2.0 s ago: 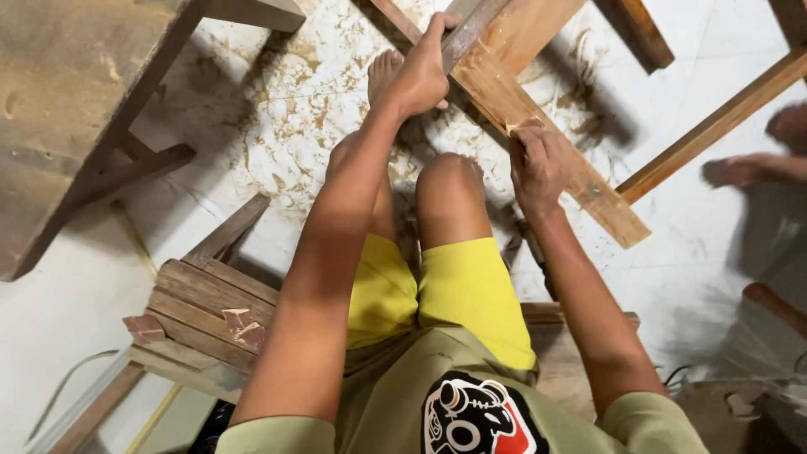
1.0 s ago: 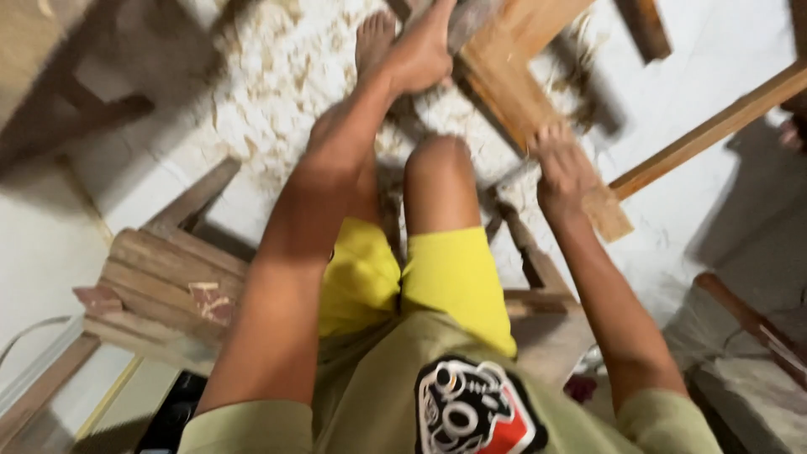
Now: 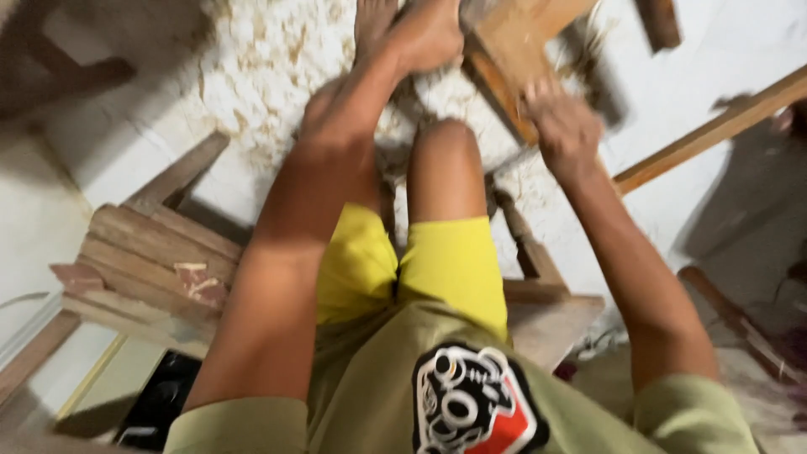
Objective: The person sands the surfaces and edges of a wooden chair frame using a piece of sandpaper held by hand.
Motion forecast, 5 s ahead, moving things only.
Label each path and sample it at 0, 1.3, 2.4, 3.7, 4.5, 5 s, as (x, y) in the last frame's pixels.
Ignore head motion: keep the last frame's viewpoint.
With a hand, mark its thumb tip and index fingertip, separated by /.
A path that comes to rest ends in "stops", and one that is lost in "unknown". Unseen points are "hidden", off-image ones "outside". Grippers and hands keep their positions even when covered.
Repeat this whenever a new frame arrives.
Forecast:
wooden chair with slatted back: (536, 15) (542, 12) (532, 22) outside outside outside
folded piece of sandpaper: (532, 96) (530, 84) (546, 114) (547, 115) (505, 51) (567, 139)
left hand: (461, 45)/(472, 8) (460, 26)/outside (457, 25)/(457, 26) (437, 41)/outside (451, 41)/outside (476, 42)/outside
right hand: (534, 104)/(526, 91) (537, 81)/(528, 79) (538, 128)/(538, 118) (531, 134)/(535, 128) (496, 79)/(488, 67) (566, 157)/(558, 132)

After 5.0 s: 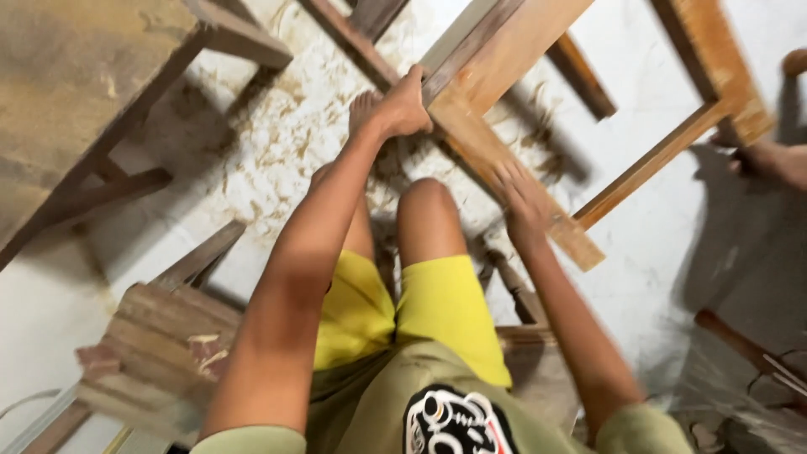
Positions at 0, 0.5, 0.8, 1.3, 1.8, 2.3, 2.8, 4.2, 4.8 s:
wooden chair with slatted back: (523, 32) (498, 56) (500, 62) (499, 63) (496, 63) (493, 69) (494, 63) (485, 70) (496, 63)
folded piece of sandpaper: (507, 177) (483, 139) (581, 237) (589, 252) (574, 262) (564, 249) (554, 223) (581, 257) (585, 256)
left hand: (423, 117)/(426, 70) (434, 82)/(441, 46) (443, 79)/(445, 48) (438, 85)/(446, 55) (425, 90)/(448, 52) (428, 88)/(449, 48) (423, 88)/(449, 47) (432, 78)/(450, 44) (426, 81)/(455, 48)
right hand: (509, 191)/(499, 172) (473, 163)/(477, 142) (579, 237)/(574, 224) (589, 248)/(584, 242) (570, 265)/(571, 249) (561, 258)/(554, 244) (560, 248)/(556, 222) (574, 257)/(577, 242) (557, 254)/(575, 249)

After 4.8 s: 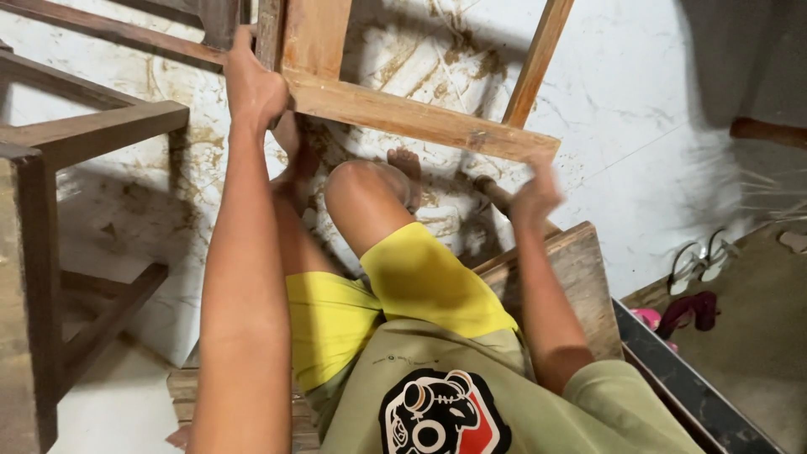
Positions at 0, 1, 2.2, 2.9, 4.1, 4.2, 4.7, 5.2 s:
wooden chair with slatted back: (318, 25) outside outside outside outside outside outside outside
folded piece of sandpaper: (536, 161) (569, 151) outside (561, 58) (527, 133) (521, 139) (519, 141) (534, 135)
left hand: (261, 86)/(267, 36) (261, 77)/(264, 45) (291, 88)/(305, 56) (301, 93)/(308, 62) (306, 95)/(308, 71) (308, 97)/(310, 69) (311, 92)/(315, 65) (305, 92)/(308, 69)
right hand: (508, 173)/(522, 160) (567, 146)/(566, 141) (569, 0)/outside (563, 61)/(560, 49) (527, 126)/(524, 117) (515, 144)/(514, 131) (514, 144)/(510, 138) (529, 135)/(532, 130)

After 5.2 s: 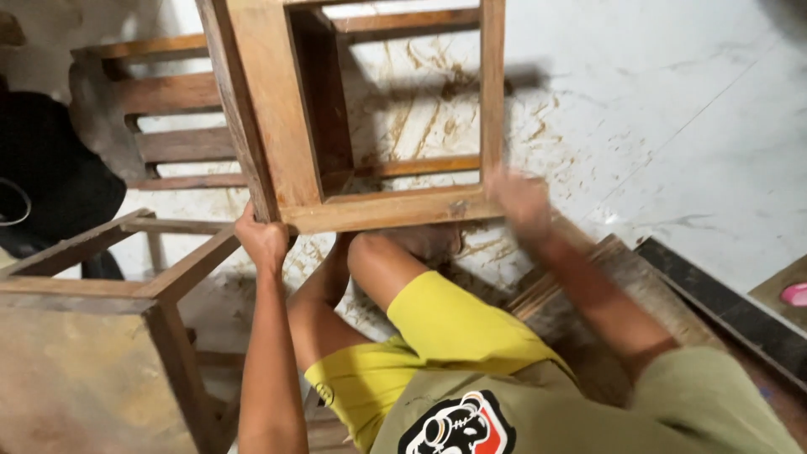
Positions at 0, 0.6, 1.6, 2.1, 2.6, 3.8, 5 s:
wooden chair with slatted back: (271, 95) (271, 83) (269, 96) (267, 111) (265, 120) (266, 121) (277, 101)
folded piece of sandpaper: (497, 179) (488, 71) (492, 32) (484, 69) (477, 44) (480, 113) (488, 76)
left hand: (279, 225)/(276, 208) (271, 226)/(274, 196) (272, 220)/(262, 192) (262, 226)/(254, 195) (256, 236)/(251, 202) (263, 237)/(252, 196) (283, 227)/(269, 198)
right hand: (492, 180)/(492, 175) (488, 82)/(483, 82) (481, 35)/(490, 49) (476, 69)/(477, 63) (475, 58)/(472, 42) (491, 121)/(472, 109) (480, 94)/(483, 84)

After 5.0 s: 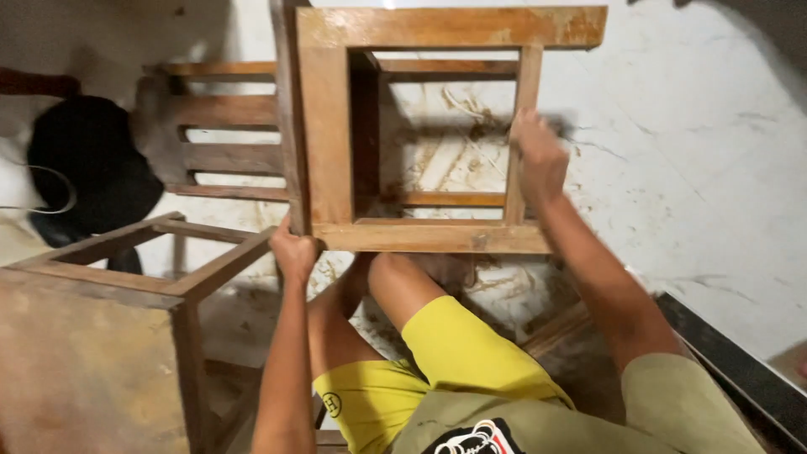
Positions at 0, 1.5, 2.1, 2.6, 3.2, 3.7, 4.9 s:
wooden chair with slatted back: (325, 126) (308, 117) (316, 124) (326, 120) (312, 116) (316, 154) (300, 148)
folded piece of sandpaper: (522, 124) (326, 183) (343, 125) (325, 61) (313, 128) (292, 114) (310, 152)
left hand: (313, 241)/(304, 213) (294, 242)/(290, 203) (300, 241)/(289, 203) (309, 242)/(291, 208) stops
right hand: (513, 138)/(517, 130) (328, 190)/(321, 187) (350, 129)/(352, 129) (327, 78)/(326, 78) (305, 117)/(309, 119) (289, 109)/(306, 120) (311, 141)/(317, 149)

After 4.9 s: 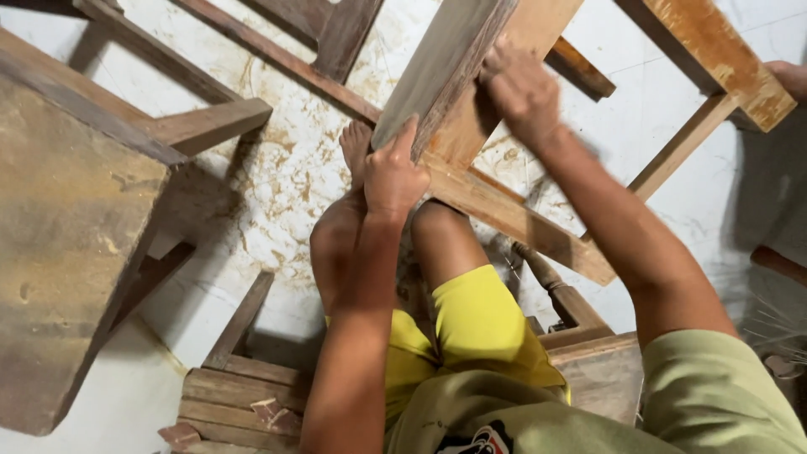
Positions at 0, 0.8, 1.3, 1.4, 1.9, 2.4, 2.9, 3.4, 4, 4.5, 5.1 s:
wooden chair with slatted back: (485, 50) (499, 63) (488, 45) (498, 30) (494, 70) (485, 75) (489, 76) (487, 66) (495, 67) (508, 41) (502, 57)
folded piece of sandpaper: (492, 63) (542, 64) (538, 41) (566, 33) (568, 19) (517, 50) (515, 41) (518, 35) (532, 15) (509, 41) outside
right hand: (508, 51)/(502, 65) (552, 65)/(547, 62) (550, 36)/(559, 40) (550, 22)/(563, 30) (545, 36)/outside (497, 87)/(529, 34) (518, 60)/(513, 32) (525, 40)/(514, 22) (542, 25)/(532, 3) (502, 45)/(495, 35) outside

